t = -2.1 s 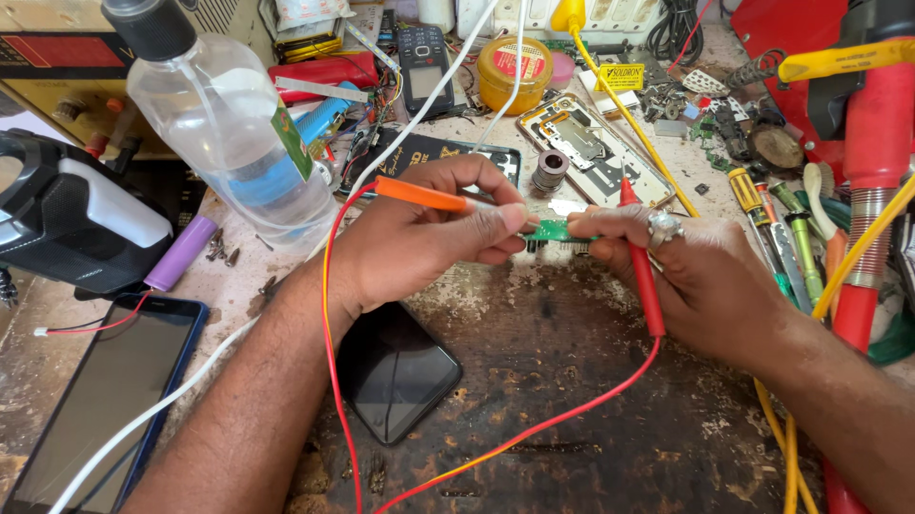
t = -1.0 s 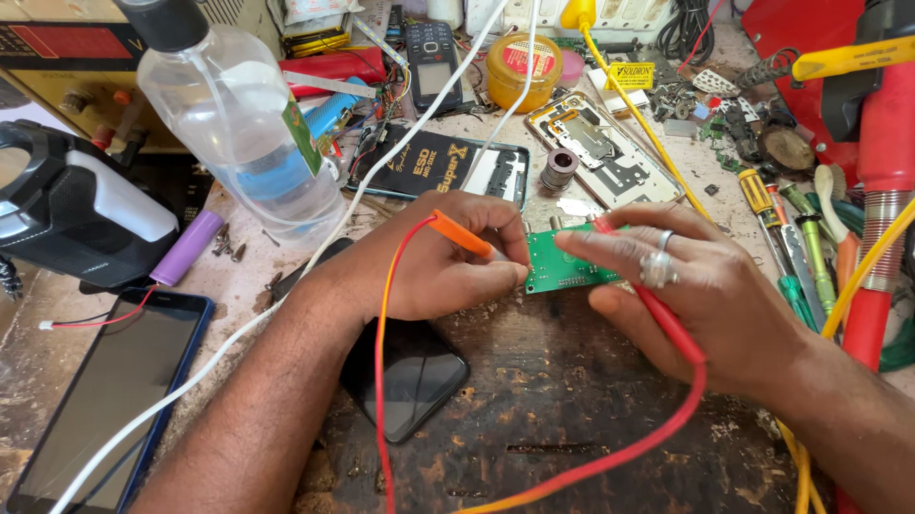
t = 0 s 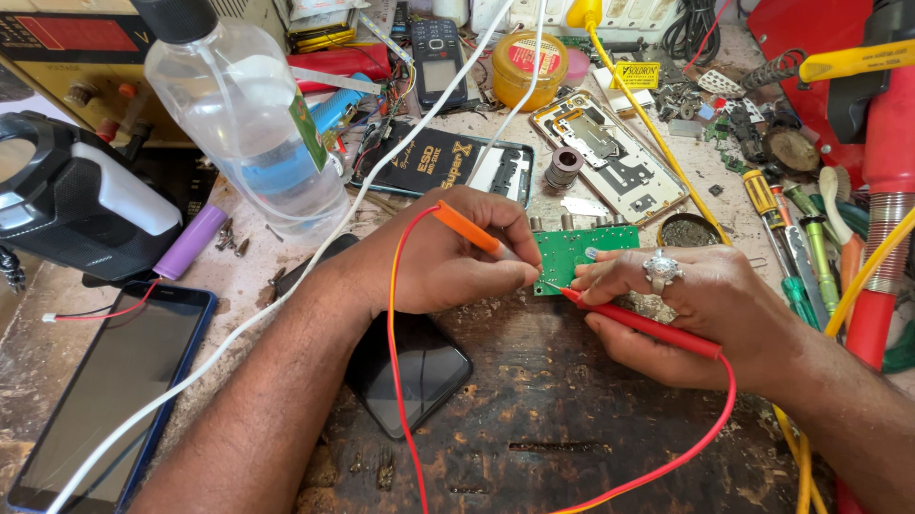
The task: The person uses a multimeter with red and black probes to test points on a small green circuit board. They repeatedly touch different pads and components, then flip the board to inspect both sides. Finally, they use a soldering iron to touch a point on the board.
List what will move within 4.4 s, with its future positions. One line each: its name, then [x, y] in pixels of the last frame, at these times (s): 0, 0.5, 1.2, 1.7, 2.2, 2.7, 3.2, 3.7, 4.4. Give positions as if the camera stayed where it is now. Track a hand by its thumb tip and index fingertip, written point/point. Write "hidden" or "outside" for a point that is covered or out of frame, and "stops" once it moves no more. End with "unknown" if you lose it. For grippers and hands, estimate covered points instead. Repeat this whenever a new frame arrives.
orange test probe: [478, 236] [470, 247] [473, 229] [495, 267] [505, 270] [504, 269] [500, 262] [507, 258] [509, 258]
red test probe: [643, 326] [639, 331] [664, 246] [755, 270] [698, 305] [681, 300] [678, 303] [672, 307] [667, 307]
left hand: [525, 282]/[524, 273] [520, 292]/[521, 278] [536, 260]/[531, 237] [554, 292]/[552, 262] [555, 294]/[554, 273] [552, 291]/[554, 270] [550, 289]/[549, 269] [562, 288]/[557, 264] [565, 289]/[558, 262]
right hand: [602, 330]/[591, 298] [597, 336]/[592, 302] [610, 310]/[622, 243] [663, 241]/[630, 229] [654, 318]/[654, 299] [645, 314]/[637, 282] [638, 316]/[630, 286] [636, 323]/[625, 288] [620, 319]/[619, 279]

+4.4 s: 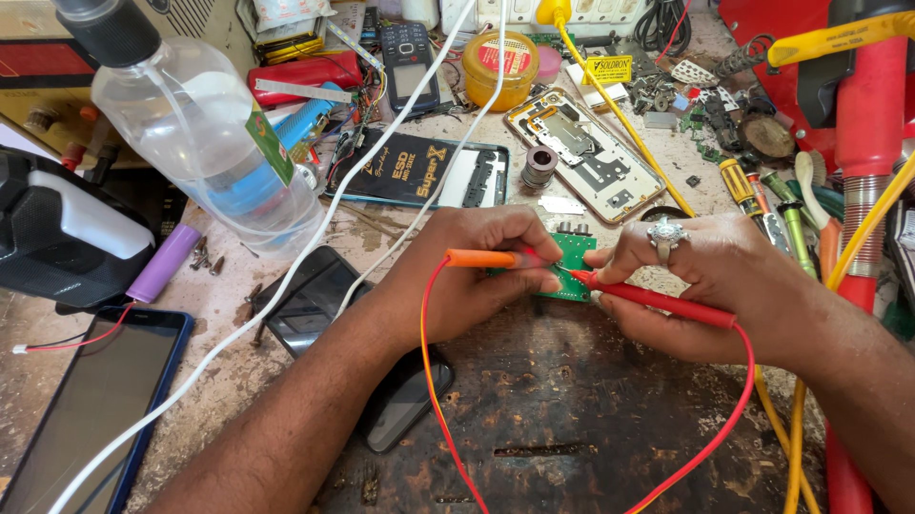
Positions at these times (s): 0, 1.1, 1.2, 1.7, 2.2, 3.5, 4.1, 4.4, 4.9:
small green circuit board: [566, 266] [564, 266] [564, 265] [567, 265] [568, 265] [552, 272] [552, 272] [544, 254] [589, 177]
orange test probe: [493, 260] [488, 256] [488, 255] [497, 248] [500, 249] [584, 298] [467, 216] [441, 272] [506, 309]
red test probe: [653, 300] [666, 296] [666, 296] [661, 306] [659, 304] [616, 242] [475, 198] [427, 267] [424, 198]
left hand: [551, 288]/[542, 261] [546, 301]/[540, 274] [545, 301]/[538, 274] [554, 293]/[547, 268] [554, 297]/[544, 271] [574, 255]/[652, 208] [435, 183]/[477, 138] [410, 239]/[451, 217] [399, 217]/[462, 157]
right hand: [608, 315]/[605, 275] [626, 316]/[630, 291] [628, 317]/[630, 292] [620, 321]/[625, 294] [615, 324]/[616, 288] [617, 269]/[600, 163] [607, 272]/[606, 172] [591, 295]/[581, 238] [647, 167]/[639, 164]

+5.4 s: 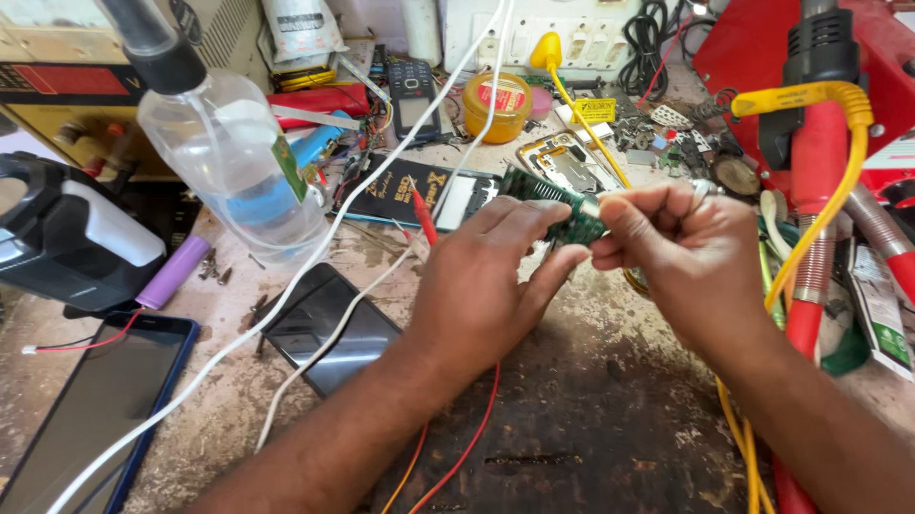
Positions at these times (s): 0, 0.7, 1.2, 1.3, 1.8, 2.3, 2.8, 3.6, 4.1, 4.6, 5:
small green circuit board: [558, 206] [561, 223] [567, 227] [568, 230] [540, 240] [556, 254] [564, 265] [556, 265] stops
yellow soldering iron: [759, 101] [759, 101] [759, 101] [759, 101] [759, 101] [748, 96] [856, 264] [865, 266] [851, 265] [890, 257] [808, 268]
left hand: [568, 259]/[557, 221] [545, 251]/[548, 237] [547, 256]/[554, 234] [546, 258]/[553, 238] [531, 236]/[529, 231] [543, 255]/[546, 245] [551, 282]/[551, 269] [544, 294]/[542, 285] [523, 290]/[524, 276] [508, 276]/[522, 256] [506, 276]/[523, 255]
right hand: [613, 208]/[606, 213] [557, 280]/[564, 242] [575, 265]/[571, 239] [574, 267]/[578, 243] [734, 137]/[779, 131] [721, 112]/[747, 86] [903, 252]/[896, 266] outside/[904, 247] outside/[890, 254] outside/[887, 277] [888, 256]/[835, 275]

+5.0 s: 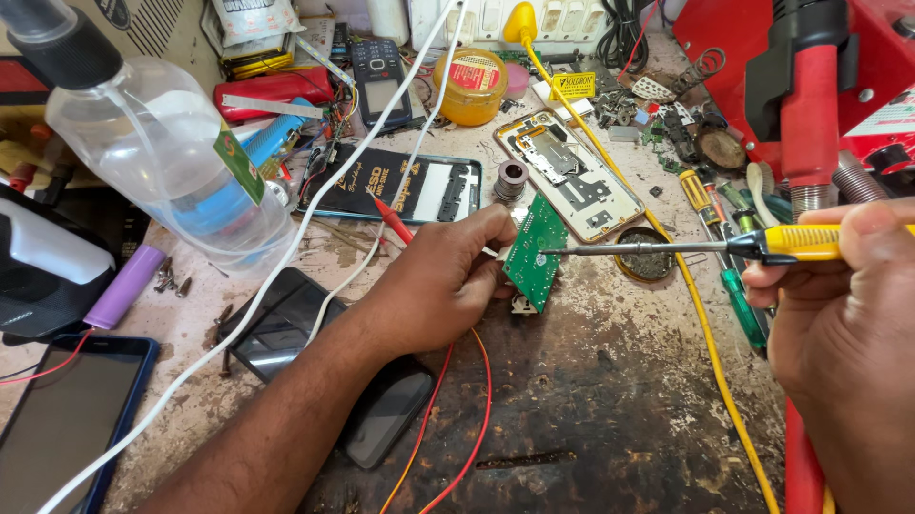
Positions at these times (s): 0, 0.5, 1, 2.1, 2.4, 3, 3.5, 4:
yellow soldering iron: [798, 243] [763, 237] [757, 251] [758, 249] [756, 250] [751, 259] [752, 262] [752, 249]
right hand: [873, 223]/[821, 245] [819, 221]/[782, 246] [803, 239]/[781, 255] [804, 234]/[778, 253] [804, 235]/[785, 252] [791, 252]/[784, 261] [798, 257]/[788, 260] [798, 235]/[782, 250]

